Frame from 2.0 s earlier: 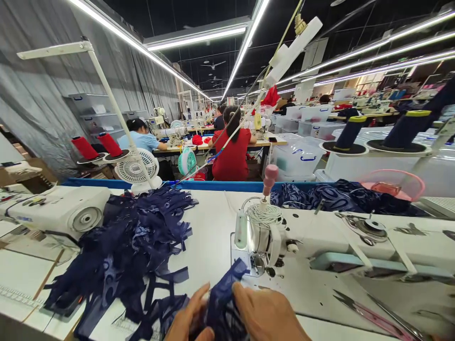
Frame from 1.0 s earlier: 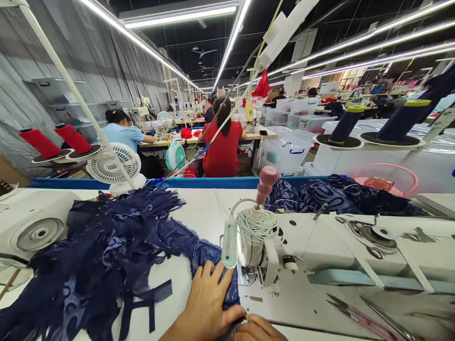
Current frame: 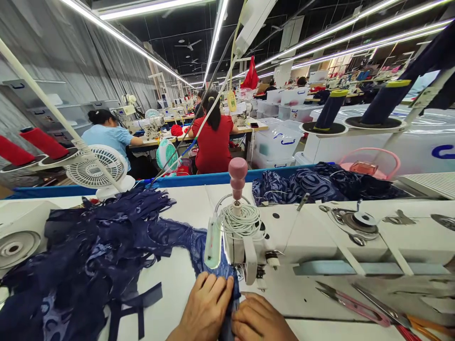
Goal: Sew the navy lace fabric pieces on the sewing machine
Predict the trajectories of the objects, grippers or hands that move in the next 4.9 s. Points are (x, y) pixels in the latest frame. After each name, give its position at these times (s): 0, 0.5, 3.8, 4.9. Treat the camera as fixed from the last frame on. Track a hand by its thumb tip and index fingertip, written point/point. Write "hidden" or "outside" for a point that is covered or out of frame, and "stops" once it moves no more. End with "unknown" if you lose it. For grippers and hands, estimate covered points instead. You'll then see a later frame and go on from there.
navy lace bra: (217, 270) (223, 280) outside outside
left hand: (227, 295)/(233, 281) (227, 284)/(235, 272) outside outside
right hand: (244, 321)/(235, 325) (251, 297)/(240, 286) outside outside

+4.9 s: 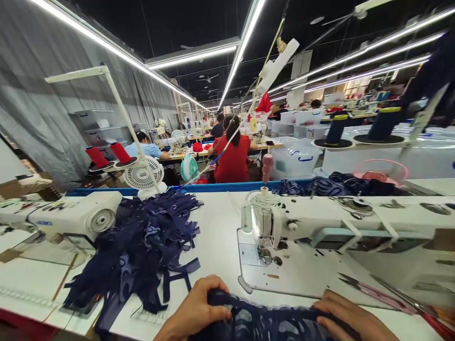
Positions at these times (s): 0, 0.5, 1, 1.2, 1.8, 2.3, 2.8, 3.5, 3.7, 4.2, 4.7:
navy lace bra: (263, 322) (267, 283) (265, 293) (267, 295) (264, 299) (263, 299) (265, 300) (267, 290) (267, 288) (263, 295) (261, 300)
left hand: (227, 316)/(226, 300) (223, 267)/(226, 269) outside/(264, 315) outside/(268, 304) (274, 327)/(279, 319) (277, 327)/(278, 319) (281, 333)/(280, 319) (293, 336)/(272, 294) (286, 334)/(270, 294) outside/(271, 303) outside/(269, 301)
right hand: (318, 320)/(311, 310) (334, 293)/(318, 282) (309, 333)/(283, 319) (294, 321)/(276, 305) (270, 285)/(271, 288) (271, 288)/(267, 286) (265, 280)/(265, 279) (281, 293)/(274, 299) (283, 294)/(275, 300) (258, 279)/(262, 283) (267, 280)/(270, 294)

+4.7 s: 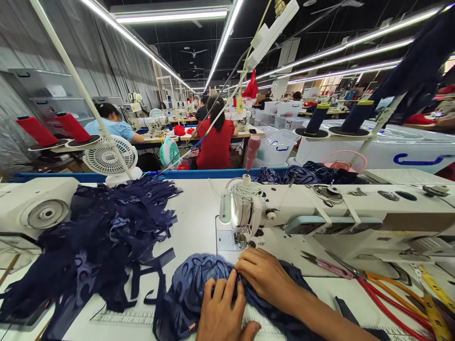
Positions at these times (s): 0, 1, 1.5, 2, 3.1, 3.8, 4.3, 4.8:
navy lace bra: (236, 284) (243, 289) (242, 286) (243, 286) (241, 292) (240, 286) (242, 283) (229, 292)
left hand: (263, 320)/(243, 283) (266, 340)/(251, 294) (236, 271)/(233, 268) (236, 267)/(235, 270) outside/(250, 307) (241, 311)/(248, 301) (241, 285)/(248, 260) (214, 282)/(226, 290)
right hand: (243, 265)/(245, 277) (238, 253)/(241, 259) (251, 307)/(240, 302) (254, 304)/(241, 305) (238, 268)/(241, 269) (244, 263)/(244, 268) (272, 271)/(268, 277) (264, 298)/(253, 287)

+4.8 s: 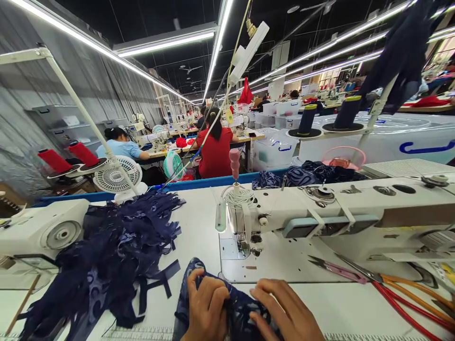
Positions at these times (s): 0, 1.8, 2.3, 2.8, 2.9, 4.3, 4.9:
navy lace bra: (229, 303) (227, 274) (227, 273) (232, 276) (233, 277) (209, 262) (210, 253)
pink thread snips: (338, 270) hidden hidden (291, 262) (289, 257) (306, 264) (306, 264)
left hand: (214, 293)/(226, 302) (224, 268)/(228, 285) (228, 269)/(236, 277) (226, 265)/(232, 270) (226, 265)/(231, 269) (234, 279)/(238, 271) (242, 284)/(238, 264)

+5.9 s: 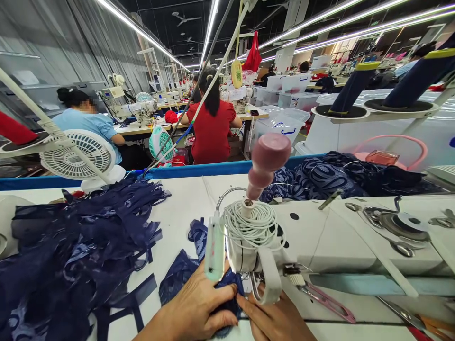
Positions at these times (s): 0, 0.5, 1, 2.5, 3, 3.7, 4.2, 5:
navy lace bra: (197, 269) (193, 267) (193, 266) (187, 260) (188, 254) (186, 258) (183, 263) (174, 295)
left hand: (237, 317)/(231, 304) (238, 313)/(231, 297) (232, 299)/(232, 295) (224, 279)/(235, 283) (223, 281)/(231, 291) (222, 278)/(234, 276) (204, 296)/(217, 292) outside/(211, 332)
right hand: (258, 307)/(239, 299) (258, 309)/(237, 295) (255, 311)/(236, 293) (260, 294)/(240, 278) (261, 293)/(245, 287) (281, 284)/(264, 280) outside outside/(254, 338)

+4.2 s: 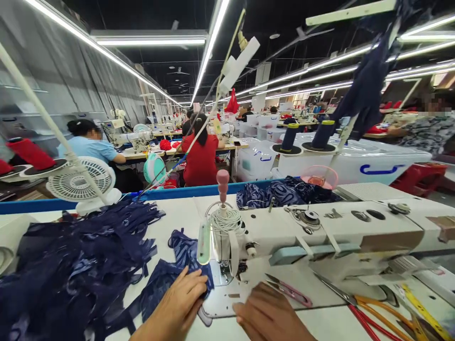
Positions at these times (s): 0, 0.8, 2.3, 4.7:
navy lace bra: (178, 270) (170, 299) (169, 297) outside
pink-handled awl: (223, 186) hidden hidden (220, 333)
left hand: (196, 298)/(207, 292) outside/(202, 325) outside/(206, 309) outside
right hand: (251, 300)/(241, 306) (251, 302)/(227, 280) (239, 299)/(216, 293) outside

